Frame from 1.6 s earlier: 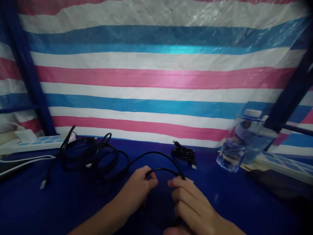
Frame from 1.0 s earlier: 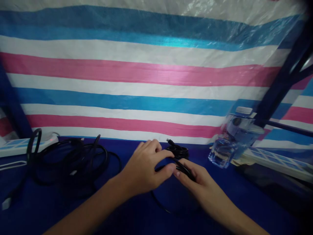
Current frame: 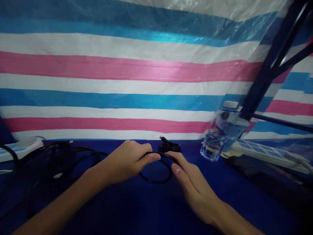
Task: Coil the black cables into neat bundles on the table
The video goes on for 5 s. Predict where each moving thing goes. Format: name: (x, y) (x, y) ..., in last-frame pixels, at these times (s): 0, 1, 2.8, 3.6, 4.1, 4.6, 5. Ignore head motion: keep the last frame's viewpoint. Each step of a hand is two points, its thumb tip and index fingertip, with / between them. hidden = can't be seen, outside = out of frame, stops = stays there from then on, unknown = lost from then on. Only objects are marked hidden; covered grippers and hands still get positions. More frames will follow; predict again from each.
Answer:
black HDMI cable: (156, 166) (173, 168) (191, 163) (170, 129) (159, 147) (151, 135) (156, 97)
left hand: (159, 154)/(145, 163) (161, 154)/(156, 161) (194, 184)/(189, 180) (161, 126)/(167, 131) (170, 150)/(170, 149) (152, 119)/(148, 142) (140, 63)/(146, 73)
right hand: (172, 161)/(164, 162) (178, 154)/(180, 176) (213, 142)/(221, 185) (151, 154)/(157, 159) (167, 212)/(182, 200) (157, 158)/(138, 138) (160, 74)/(149, 79)

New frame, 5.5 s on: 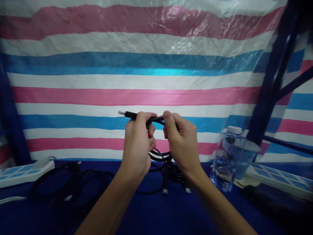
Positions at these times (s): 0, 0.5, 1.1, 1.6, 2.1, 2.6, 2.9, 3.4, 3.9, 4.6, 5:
black HDMI cable: (157, 138) (163, 160) (163, 137) (157, 145) (155, 153) (170, 131) (163, 134) (157, 139) (153, 137) (178, 127) (159, 138)
left hand: (149, 115)/(154, 117) (173, 118)/(169, 119) (159, 118)/(164, 129) (154, 124)/(146, 136) (157, 125)/(150, 138) (150, 123)/(153, 140) (163, 130)/(159, 135) (146, 128)/(148, 144) (140, 121)/(138, 136) (154, 133)/(152, 139) (160, 133)/(156, 133)
right hand: (165, 113)/(161, 129) (158, 131)/(159, 141) (173, 113)/(172, 127) (157, 135)/(163, 138) (153, 138)/(166, 145) (179, 121)/(190, 132) (163, 127)/(167, 126) (164, 130)/(160, 127) (152, 130)/(150, 133) (185, 123)/(184, 117) (162, 134)/(169, 135)

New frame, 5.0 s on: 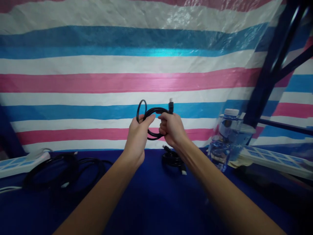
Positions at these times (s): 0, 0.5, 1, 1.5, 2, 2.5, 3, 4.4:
black HDMI cable: (154, 121) (149, 127) (146, 134) (170, 110) (148, 120) (143, 123) (133, 134) (137, 110)
left hand: (154, 114)/(150, 116) (159, 121)/(152, 123) (148, 103)/(140, 121) (95, 90)/(98, 88) (131, 96)/(141, 109) (129, 94)/(134, 106) (99, 96)/(110, 105) (123, 81)/(119, 87)
right hand: (157, 118)/(164, 118) (152, 123)/(152, 112) (147, 123)/(145, 126) (172, 104)/(171, 98) (149, 117)/(146, 113) (146, 120)/(143, 115) (137, 139)/(133, 144) (146, 102)/(142, 98)

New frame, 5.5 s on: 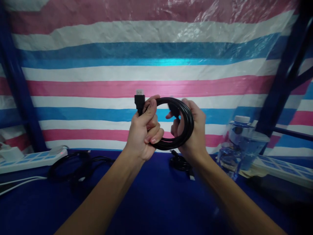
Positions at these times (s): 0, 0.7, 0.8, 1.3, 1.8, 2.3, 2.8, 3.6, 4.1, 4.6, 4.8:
black HDMI cable: (169, 123) (155, 123) (158, 122) (159, 123) (156, 122) (155, 122) (160, 123) (180, 144) (183, 156) stops
left hand: (154, 99)/(160, 99) (148, 99)/(149, 102) (148, 100)/(150, 103) (137, 100)/(150, 104) (156, 104)/(147, 104) (150, 109)/(146, 99) (157, 114)/(154, 120) (177, 139)/(175, 141) (178, 150)/(175, 151) (164, 145)/(162, 147) (149, 151)/(147, 154)
right hand: (181, 99)/(173, 107) (159, 113)/(168, 92) (159, 111)/(162, 98) (164, 106)/(162, 105) (167, 104)/(163, 104) (158, 106)/(158, 99) (160, 115)/(160, 108) (184, 142)/(182, 146) (185, 148)/(188, 157) (190, 147)/(188, 155) (189, 153)/(186, 152)

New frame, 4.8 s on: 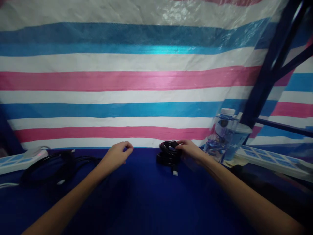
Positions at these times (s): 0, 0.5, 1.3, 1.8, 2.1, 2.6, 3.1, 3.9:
black HDMI cable: (169, 150) (164, 148) (161, 148) (166, 151) (167, 152) (169, 153) (168, 153) (161, 156)
left hand: (133, 148)/(133, 151) (117, 158)/(118, 160) (121, 162)/(120, 166) (122, 163)/(122, 167) (124, 162)/(123, 164) (166, 146)/(163, 153) (165, 149)/(162, 158) (88, 189)/(87, 191)
right hand: (176, 148)/(173, 146) (169, 143)/(165, 140) (169, 144)/(166, 144) (173, 143)/(171, 144) (173, 146)/(173, 149) (169, 143)/(169, 147) (170, 142)/(170, 150) (163, 194)/(158, 196)

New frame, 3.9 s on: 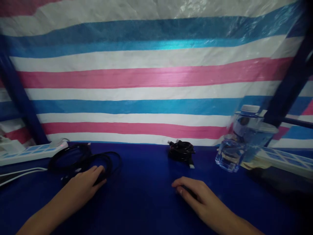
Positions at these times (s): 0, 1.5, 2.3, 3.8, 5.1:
black HDMI cable: (94, 167) (129, 132) (150, 144) (136, 112) (158, 136)
left hand: (106, 178)/(104, 180) (124, 117)/(122, 125) (154, 118)/(157, 119) (127, 102)/(130, 100) unknown
right hand: (178, 189)/(173, 191) (169, 115)/(164, 107) (164, 122)/(142, 117) (142, 116)/(141, 114) (161, 122)/(153, 120)

